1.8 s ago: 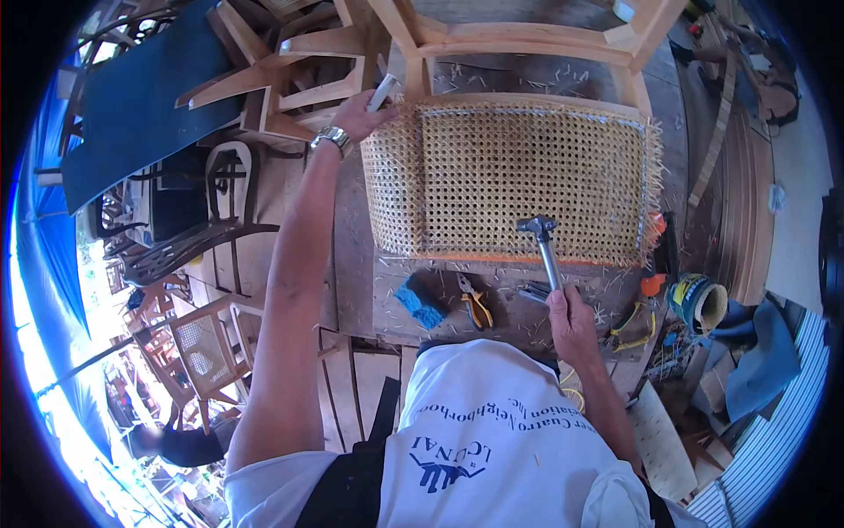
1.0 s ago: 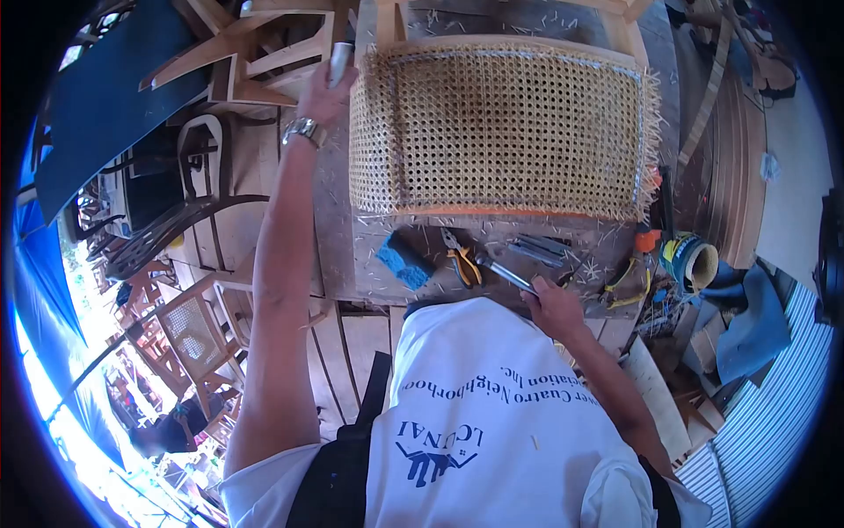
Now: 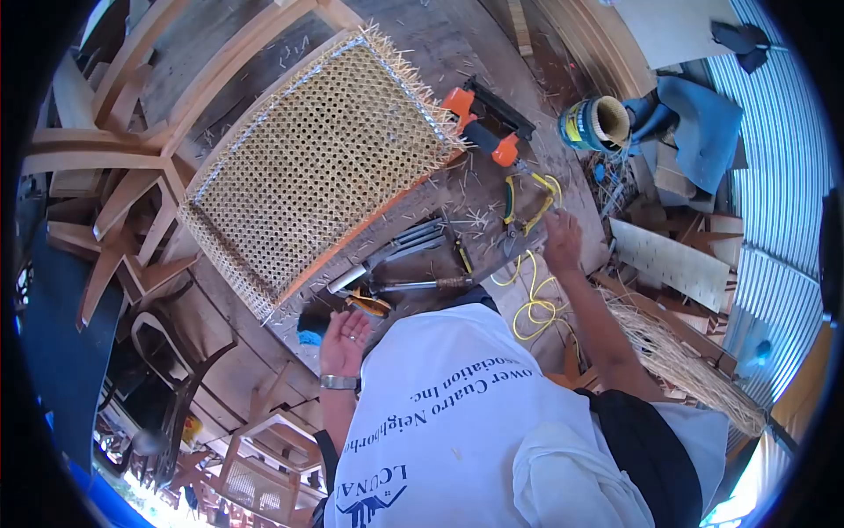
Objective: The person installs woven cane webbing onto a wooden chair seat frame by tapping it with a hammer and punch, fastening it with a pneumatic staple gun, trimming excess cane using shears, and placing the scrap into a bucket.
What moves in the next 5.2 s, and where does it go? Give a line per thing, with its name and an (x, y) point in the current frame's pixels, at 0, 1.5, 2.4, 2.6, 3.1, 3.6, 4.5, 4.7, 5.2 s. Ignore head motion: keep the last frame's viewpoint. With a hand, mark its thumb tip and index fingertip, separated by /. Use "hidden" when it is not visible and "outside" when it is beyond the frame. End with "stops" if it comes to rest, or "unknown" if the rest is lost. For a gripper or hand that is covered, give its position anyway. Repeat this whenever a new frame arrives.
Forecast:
yellow and green shears: (522, 219) (211, 227) (188, 222) (191, 227) (206, 228) (200, 216) (203, 214) (199, 211) (198, 219)
left hand: (331, 315)/(347, 315) (183, 208)/(185, 215) (181, 208)/(187, 211) (182, 210)/(187, 213) (186, 217)/(186, 209) (179, 215)/(184, 207) (181, 217)/(188, 210) stops
right hand: (552, 234)/(548, 218) (230, 239)/(238, 242) (197, 229)/(200, 234) (204, 242)/(210, 238) (219, 236)/(225, 240) (215, 218)/(217, 231) (216, 217)/(221, 233) (209, 214)/(214, 229) (202, 230)/(208, 236)

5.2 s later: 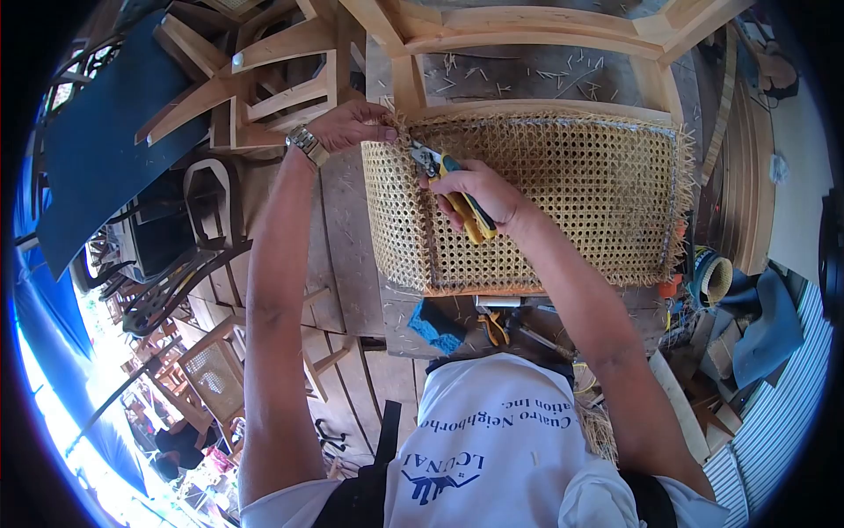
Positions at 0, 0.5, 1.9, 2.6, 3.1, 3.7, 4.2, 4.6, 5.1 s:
yellow and green shears: (446, 174) (465, 200) (469, 312) (469, 333) (478, 349) (512, 320) (454, 293) (451, 274) (457, 264)
woven cane webbing offcut: (393, 209) (391, 212) (398, 208) (398, 202) (400, 205) (395, 203) (396, 201) (395, 201) (369, 200)
left hand: (396, 137)/(402, 131) (394, 140)/(395, 128) (380, 279)/(394, 278) (390, 267)/(398, 264) (389, 268)/(395, 265) (386, 267)/(393, 260) (389, 263)/(398, 257) (391, 267)/(405, 258) (352, 271)/(361, 263)
right hand: (436, 186)/(423, 188) (460, 217)/(441, 219) (473, 344)/(455, 331) (473, 355)/(454, 347) (484, 385)/(466, 371) (520, 359)/(499, 343) (458, 316)/(445, 323) (452, 296)/(439, 302) (464, 290)/(439, 285)

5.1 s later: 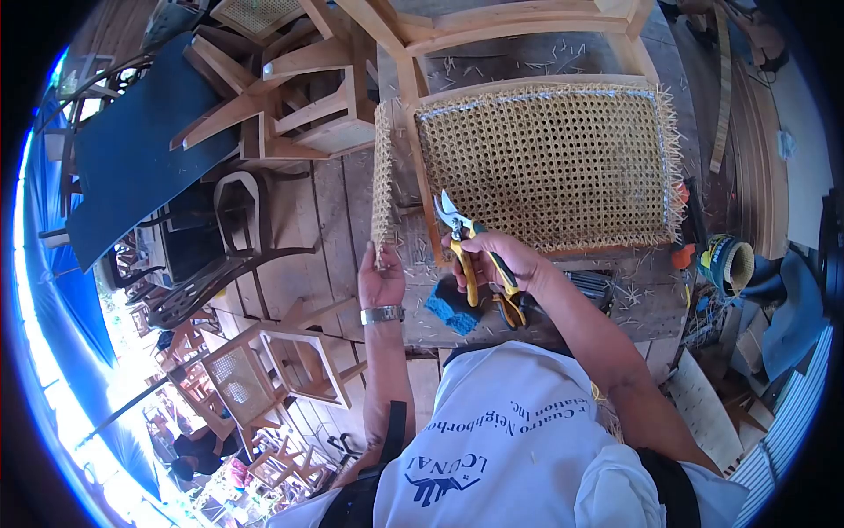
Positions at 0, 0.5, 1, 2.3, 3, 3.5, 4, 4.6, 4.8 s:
yellow and green shears: (466, 235) (588, 309) (621, 358) (615, 298) (626, 300) stops
woven cane webbing offcut: (384, 182) (295, 195) (301, 344) (232, 369) (236, 96) (254, 244) outside (612, 495) (609, 471)
left hand: (369, 247)/(378, 240) (247, 259)/(251, 248) (277, 419)/(275, 399) (202, 413)/(199, 404) (192, 125)/(192, 105) (163, 298)/(152, 249) outside (617, 433)/(623, 430) (605, 427)/(605, 415)
right hand: (467, 244)/(445, 246) (597, 341)/(571, 318) (630, 391)/(613, 370) (608, 325)/(629, 299) (597, 401)/(605, 395) (563, 400)/(587, 382) outside/(563, 510) (630, 516)/(636, 499) (630, 508)/(634, 492)

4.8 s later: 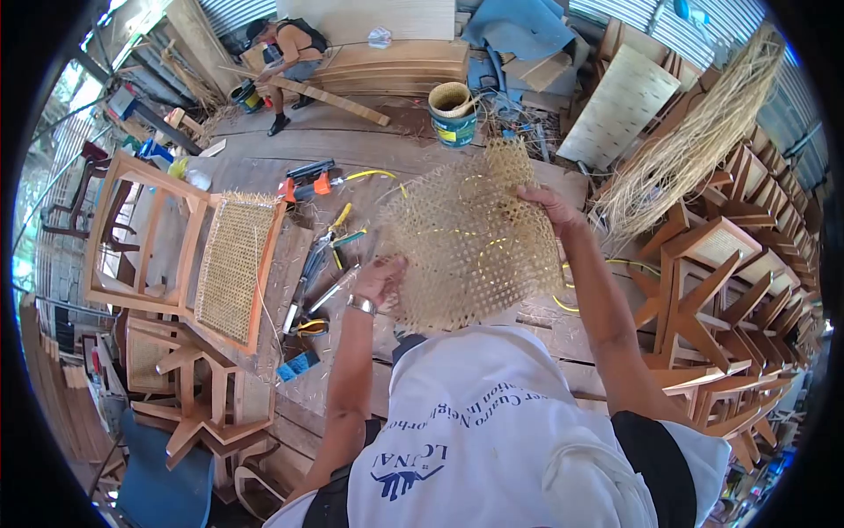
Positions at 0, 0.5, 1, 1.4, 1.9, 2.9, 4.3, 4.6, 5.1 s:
woven cane webbing offcut: (468, 242) (471, 223) (437, 239) (410, 227) (397, 121) (425, 66) (444, 102) (437, 89) (431, 91)
left hand: (394, 257)/(398, 257) (465, 221)/(461, 220) (406, 243)/(419, 241) (376, 235)/(401, 221) (405, 146)/(418, 146) (410, 109)/(423, 119) (419, 158)/(426, 164) (422, 155)/(427, 162) (412, 137)/(417, 146)
right hand: (522, 188)/(505, 192) (465, 189)/(479, 186) (437, 237)/(459, 209) (413, 246)/(422, 206) (398, 126)/(407, 92) (447, 74)/(455, 72) (448, 116)/(446, 110) (448, 99)/(450, 92) (456, 108)/(458, 110)

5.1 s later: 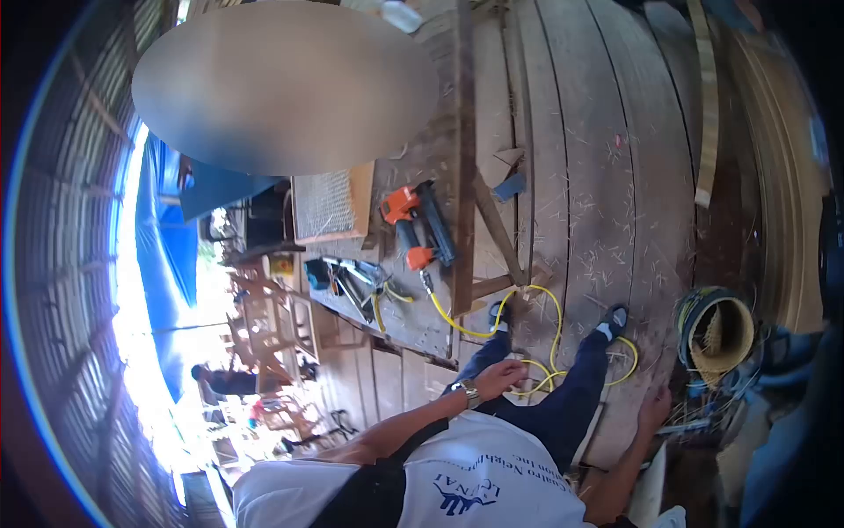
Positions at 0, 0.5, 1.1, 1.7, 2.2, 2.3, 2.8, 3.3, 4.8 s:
left hand: (523, 371)/(525, 369) (389, 356)/(401, 355) (306, 262)/(298, 252) (263, 271)/(256, 265) (292, 259)/(273, 244) (301, 234)/(284, 217) (329, 200)/(324, 172) (300, 206)/(294, 188) (299, 205)/(306, 199)
right hand: (656, 388)/(662, 385) (378, 309)/(383, 294) (371, 276)/(393, 270) (372, 274)/(395, 272) (375, 275)/(403, 262) (376, 276)/(402, 265) (374, 272)/(399, 263) (379, 272)/(405, 260) (376, 273)/(401, 266)

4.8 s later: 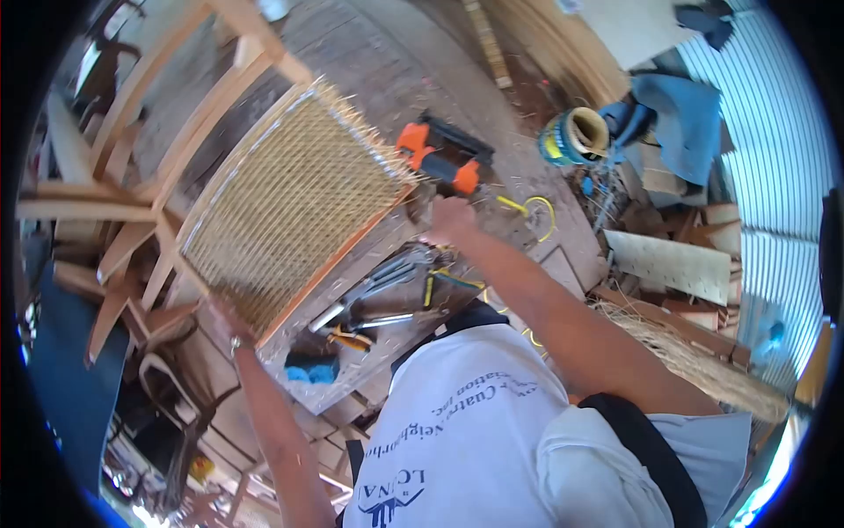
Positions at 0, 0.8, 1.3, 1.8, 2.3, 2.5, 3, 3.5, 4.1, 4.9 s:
metal-shafted hammer: (386, 321) (386, 321) (386, 321) (386, 321) (380, 320) (383, 320) (422, 210) (432, 201) (416, 210) (400, 241)
left hand: (211, 302)/(207, 295) (207, 297)/(225, 306) (205, 296)/(222, 305) (213, 293)/(220, 293) (205, 296)/(220, 302) stops
right hand: (427, 239)/(443, 209) (423, 238)/(444, 205) (422, 239)/(442, 205) (439, 234)/(441, 221) (393, 326)/(390, 315) (392, 329)/(396, 319) (421, 237)/(433, 239) (438, 223)/(451, 225) (422, 230)/(436, 231) (402, 264)/(417, 261)

